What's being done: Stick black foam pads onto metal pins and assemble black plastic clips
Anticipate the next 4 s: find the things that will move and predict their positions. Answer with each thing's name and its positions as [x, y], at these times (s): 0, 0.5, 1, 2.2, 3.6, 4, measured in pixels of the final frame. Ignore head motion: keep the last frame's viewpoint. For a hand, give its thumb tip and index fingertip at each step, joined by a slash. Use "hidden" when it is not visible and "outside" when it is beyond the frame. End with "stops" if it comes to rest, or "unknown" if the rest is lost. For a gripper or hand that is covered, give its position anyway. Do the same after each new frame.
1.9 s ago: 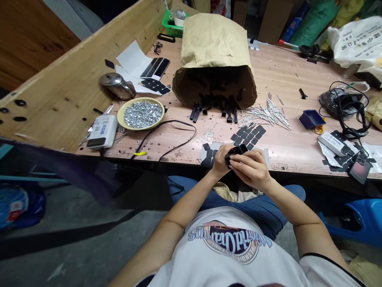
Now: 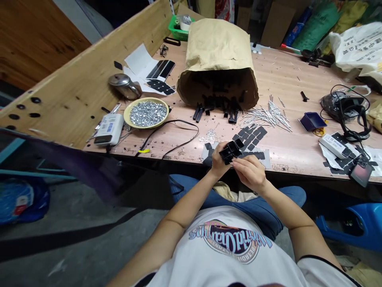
bunch of black plastic clips: [231, 151] [227, 147] [217, 143] [228, 150] [229, 155] [212, 142]
thin metal pin: hidden hidden hidden [271, 142] [236, 162] hidden
left hand: [234, 154]/[230, 146] [230, 150]/[225, 142] [228, 145]/[222, 144] [233, 151]/[228, 144] [237, 154]/[228, 147] [227, 143]/[219, 140]
right hand: [236, 166]/[228, 165] [253, 133]/[248, 129] [250, 138]/[248, 140] [254, 151]/[261, 134] [239, 167]/[230, 163] [251, 144]/[247, 139]

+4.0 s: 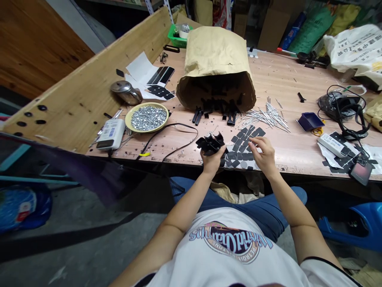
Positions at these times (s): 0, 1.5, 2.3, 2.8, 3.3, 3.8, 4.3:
bunch of black plastic clips: [211, 143] [243, 133] stops
black clip with metal pin: hidden [245, 154] [243, 155] [242, 160] [242, 161] [241, 163] [259, 161]
left hand: [226, 145]/[218, 142] [206, 131]/[210, 129] [233, 142]/[228, 139] [238, 154]/[232, 146] [240, 158]/[238, 148] [241, 161]/[239, 149] [239, 159]/[243, 151]
right hand: [250, 144]/[245, 140] [250, 152]/[246, 149] [244, 155]/[243, 159] [241, 160]/[240, 163] [240, 162]/[240, 167] [241, 162]/[240, 168] [258, 165]/[253, 161]

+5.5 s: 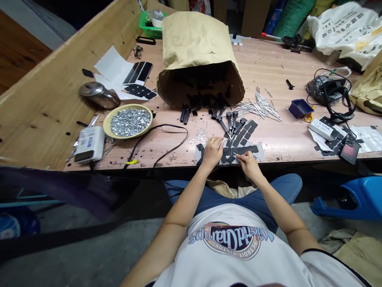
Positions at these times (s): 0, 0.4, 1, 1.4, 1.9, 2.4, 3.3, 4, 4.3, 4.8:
black clip with metal pin: [238, 156] [236, 156] [237, 182] hidden hidden hidden hidden hidden hidden hidden
black clip with metal pin: hidden hidden [241, 125] [235, 133] [230, 142] [229, 145] [231, 149] [256, 155] stops
left hand: [223, 142]/[225, 142] [236, 150]/[232, 153] [241, 171]/[238, 172] [208, 137]/[208, 138] [219, 136]/[214, 136] [223, 141]/[216, 137] [228, 148]/[221, 135] [229, 148]/[225, 138] [226, 146]/[222, 137] [225, 145]/[222, 138]
right hand: [237, 158]/[233, 156] [235, 157]/[232, 155] [241, 139]/[235, 137] [235, 134]/[234, 138] [230, 143]/[228, 142] [229, 146]/[231, 146] [229, 150]/[231, 157] [252, 159]/[247, 154] stops

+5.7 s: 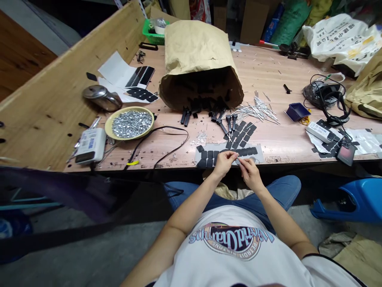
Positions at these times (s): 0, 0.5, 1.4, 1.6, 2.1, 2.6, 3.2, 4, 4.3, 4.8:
black clip with metal pin: [239, 160] [230, 179] hidden hidden hidden hidden hidden hidden hidden hidden
black clip with metal pin: hidden [221, 123] [232, 153] [240, 150] [241, 150] [240, 153] [232, 150] [232, 153] [235, 159] [239, 160]
left hand: [240, 153]/[237, 157] [211, 132]/[210, 132] [229, 152]/[229, 151] [202, 132]/[205, 131] [198, 130]/[201, 129] [204, 123]/[205, 122] [226, 143]/[219, 140] [232, 151]/[226, 143] [228, 148]/[224, 141] [228, 147]/[226, 140]
right hand: [240, 165]/[234, 159] [233, 183]/[227, 180] [236, 158]/[226, 148] [238, 154]/[235, 145] [240, 153]/[238, 152] [239, 155]/[237, 154] [232, 150]/[232, 152] [231, 154]/[233, 158] [234, 161]/[229, 155] [246, 162]/[240, 159]

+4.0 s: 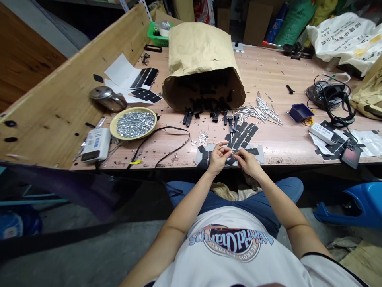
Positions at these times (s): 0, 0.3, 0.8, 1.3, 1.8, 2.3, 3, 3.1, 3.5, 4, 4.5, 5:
black clip with metal pin: [233, 154] [236, 159] [241, 161] [248, 158] [238, 165] [232, 165] hidden hidden hidden hidden hidden hidden
left hand: [233, 152]/[227, 144] [229, 149]/[225, 142] [229, 148]/[227, 141] [225, 144]/[223, 140] [224, 144]/[225, 142] [229, 141]/[231, 141] [208, 137]/[209, 136] [208, 136]/[211, 136] [217, 136]/[214, 135] [226, 141]/[217, 137] stops
right hand: [232, 155]/[234, 159] [235, 162]/[230, 156] [247, 163]/[242, 160] [248, 161]/[243, 158] [237, 169]/[231, 166] [231, 168]/[228, 165] [230, 148]/[224, 142] [231, 149]/[226, 146] [228, 146]/[227, 148] [228, 146]/[228, 148] [228, 148]/[231, 148] [227, 148]/[227, 151]

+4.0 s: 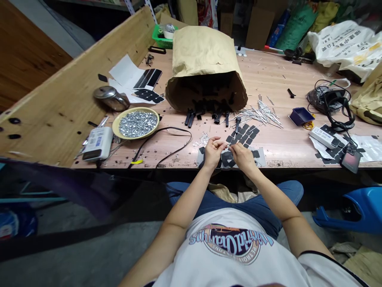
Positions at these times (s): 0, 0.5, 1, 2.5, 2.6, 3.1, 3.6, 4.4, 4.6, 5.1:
black clip with metal pin: [230, 147] [230, 149] [230, 149] [229, 150] [229, 151] [253, 157] [223, 162] [234, 162] [231, 161] [252, 162]
left hand: [227, 143]/[219, 139] [226, 143]/[219, 138] [227, 145]/[220, 140] [227, 148]/[223, 140] [226, 146]/[221, 140] [226, 144]/[221, 136] [213, 140]/[208, 134] [230, 151]/[230, 156] [234, 152]/[233, 157] [225, 149]/[225, 146]
right hand: [229, 148]/[229, 150] [229, 149]/[232, 150] [228, 149]/[228, 152] [228, 152]/[230, 155] [229, 153]/[230, 153] [253, 163]/[249, 157] [231, 169]/[227, 165] [236, 168]/[232, 159] [234, 171]/[229, 161] [250, 168]/[248, 161]

